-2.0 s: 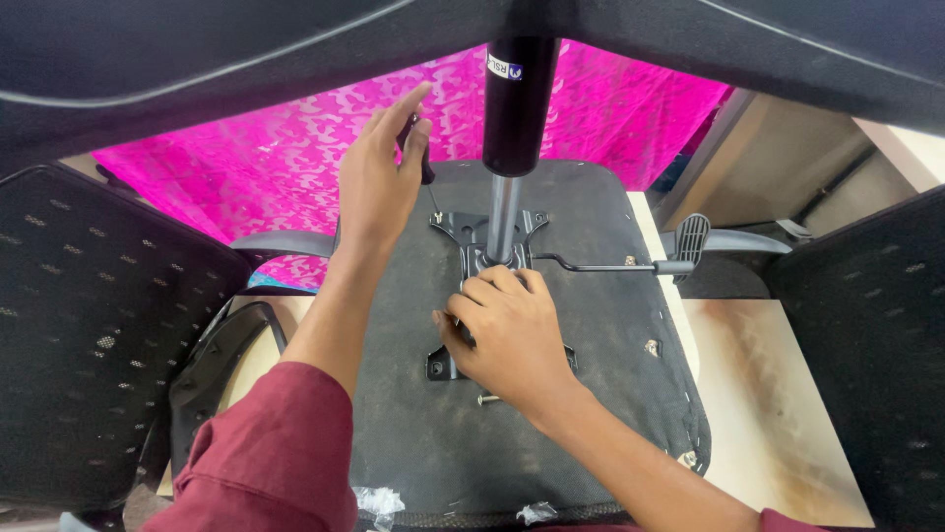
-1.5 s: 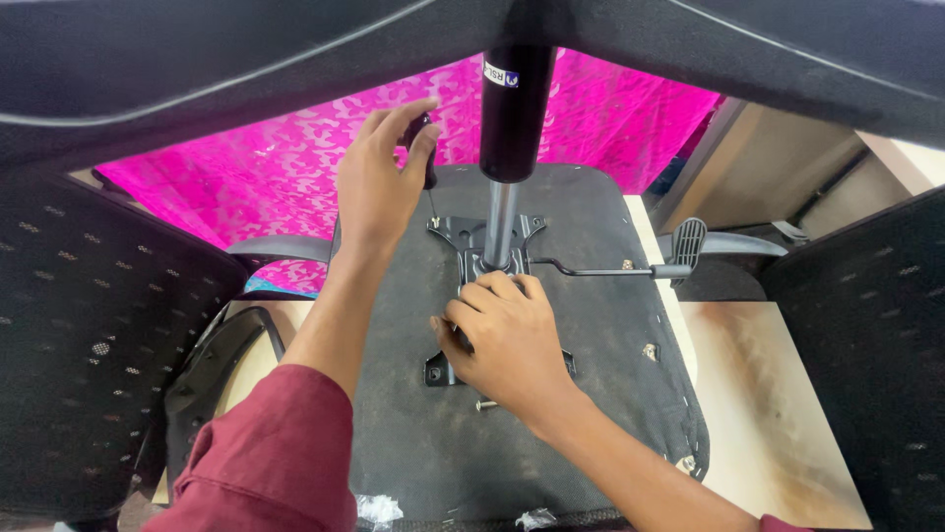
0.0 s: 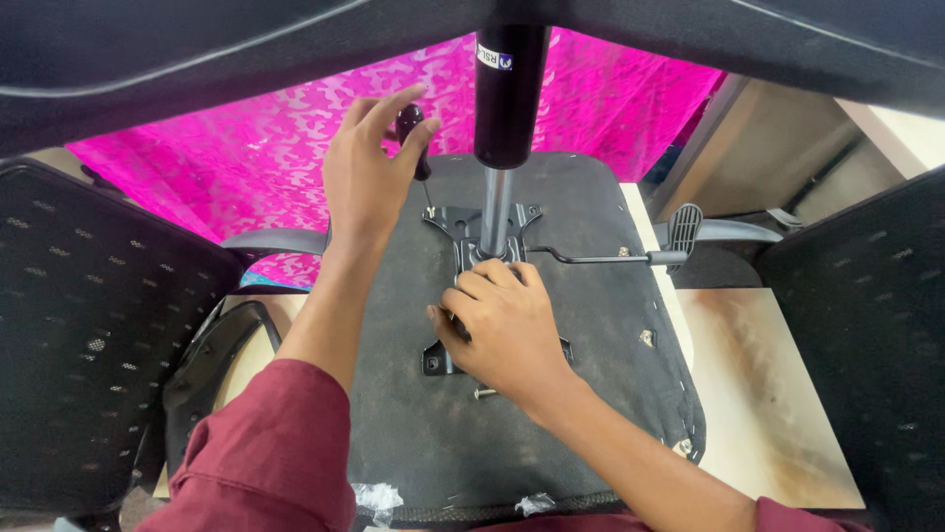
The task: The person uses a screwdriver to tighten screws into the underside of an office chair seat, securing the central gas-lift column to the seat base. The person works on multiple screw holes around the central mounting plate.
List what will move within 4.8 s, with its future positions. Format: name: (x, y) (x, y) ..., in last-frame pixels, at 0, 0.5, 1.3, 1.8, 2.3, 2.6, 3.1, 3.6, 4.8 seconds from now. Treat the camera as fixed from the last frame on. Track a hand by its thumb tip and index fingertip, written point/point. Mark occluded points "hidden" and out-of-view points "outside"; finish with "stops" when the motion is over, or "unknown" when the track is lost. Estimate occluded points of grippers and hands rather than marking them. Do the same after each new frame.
left hand: (431, 132)/(414, 94) (430, 135)/(416, 95) (430, 111)/(425, 67) (425, 114)/(419, 77) (435, 123)/(422, 80) (412, 108)/(405, 50) (427, 109)/(422, 60) (426, 117)/(417, 74) (438, 105)/(423, 73)

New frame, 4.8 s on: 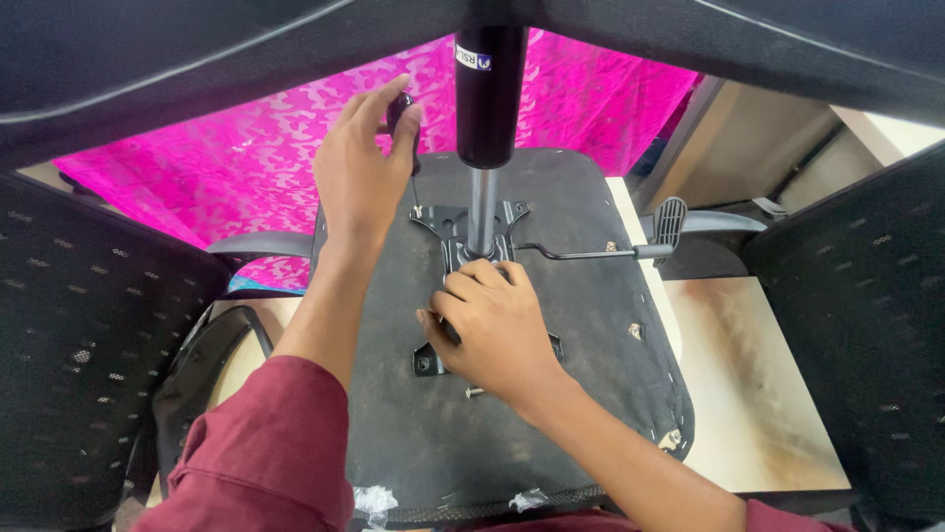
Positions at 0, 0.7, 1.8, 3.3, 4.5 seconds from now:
left hand: (420, 108)/(404, 75) (419, 112)/(408, 77) (427, 118)/(409, 83) (426, 117)/(413, 84) (398, 127)/(378, 92)

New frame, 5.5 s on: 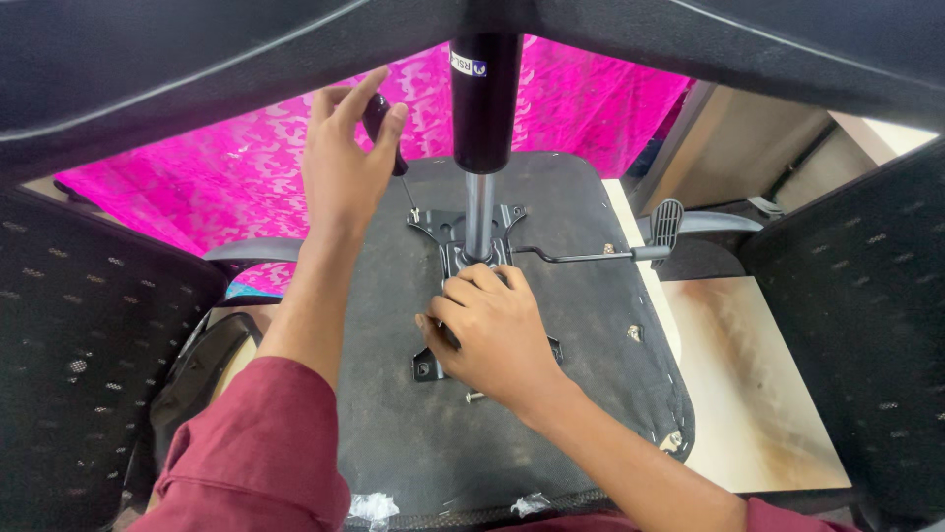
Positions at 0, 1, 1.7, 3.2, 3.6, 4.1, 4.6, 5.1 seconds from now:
black-handled screwdriver: (393, 154) (394, 154) (348, 183) (430, 291) stops
left hand: (400, 111)/(378, 71) (412, 109)/(387, 96) (351, 105)/(346, 129) (418, 212)/(407, 211) (418, 214)/(415, 208) (416, 217)/(412, 201) (422, 204)/(401, 208) (426, 207)/(404, 206)

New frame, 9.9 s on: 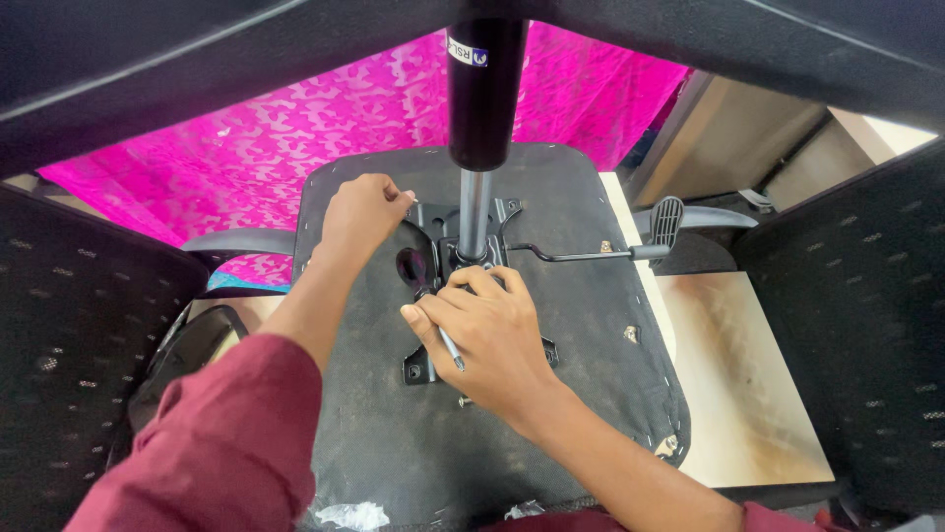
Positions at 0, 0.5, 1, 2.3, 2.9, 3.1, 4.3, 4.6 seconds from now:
black-handled screwdriver: (425, 297) (421, 304) (492, 280) (638, 339) (692, 325) (721, 345) (754, 406) (748, 403)
silver screw: (412, 198) (360, 319) (476, 409) (468, 403) stops
left hand: (411, 195)/(393, 206) (360, 336)/(348, 336) (470, 420)/(463, 406) (660, 365)/(639, 321) (693, 356)/(665, 319) (705, 420)/(676, 349) (679, 462)/(672, 443) (676, 454)/(670, 439)
right hand: (408, 311)/(427, 319) (410, 313)/(418, 322) (551, 272)/(498, 296) (688, 289)/(652, 374) (692, 295)/(706, 249) (757, 283)/(774, 267) (789, 348)/(803, 348) (789, 349)/(807, 349)

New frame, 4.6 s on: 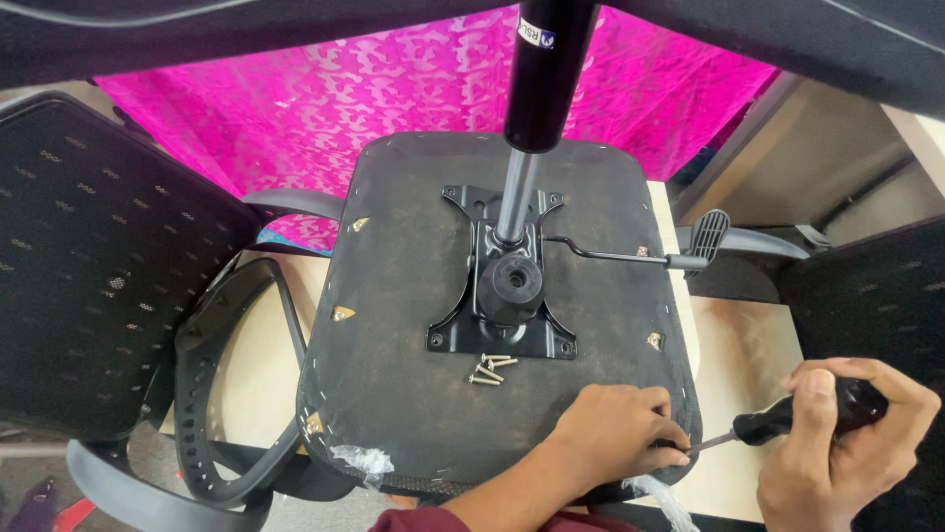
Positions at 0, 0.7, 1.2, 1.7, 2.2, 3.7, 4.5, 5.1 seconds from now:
black-handled screwdriver: (768, 424) (762, 425) (750, 434) (734, 443) (727, 449) (744, 438) (774, 443) (769, 437)
left hand: (683, 466)/(680, 451) (688, 461)/(684, 446) (680, 462)/(679, 448) (673, 470)/(672, 453) (669, 473)/(668, 456) (675, 424)/(674, 419) (669, 418)/(675, 408) (668, 413)/(674, 403)
right hand: (821, 376)/(840, 379) (784, 387)/(811, 388) (774, 388)/(804, 389) (762, 395)/(784, 399) (756, 407)/(785, 376) (788, 396)/(807, 368) (850, 420)/(879, 378) (816, 406)/(835, 375)

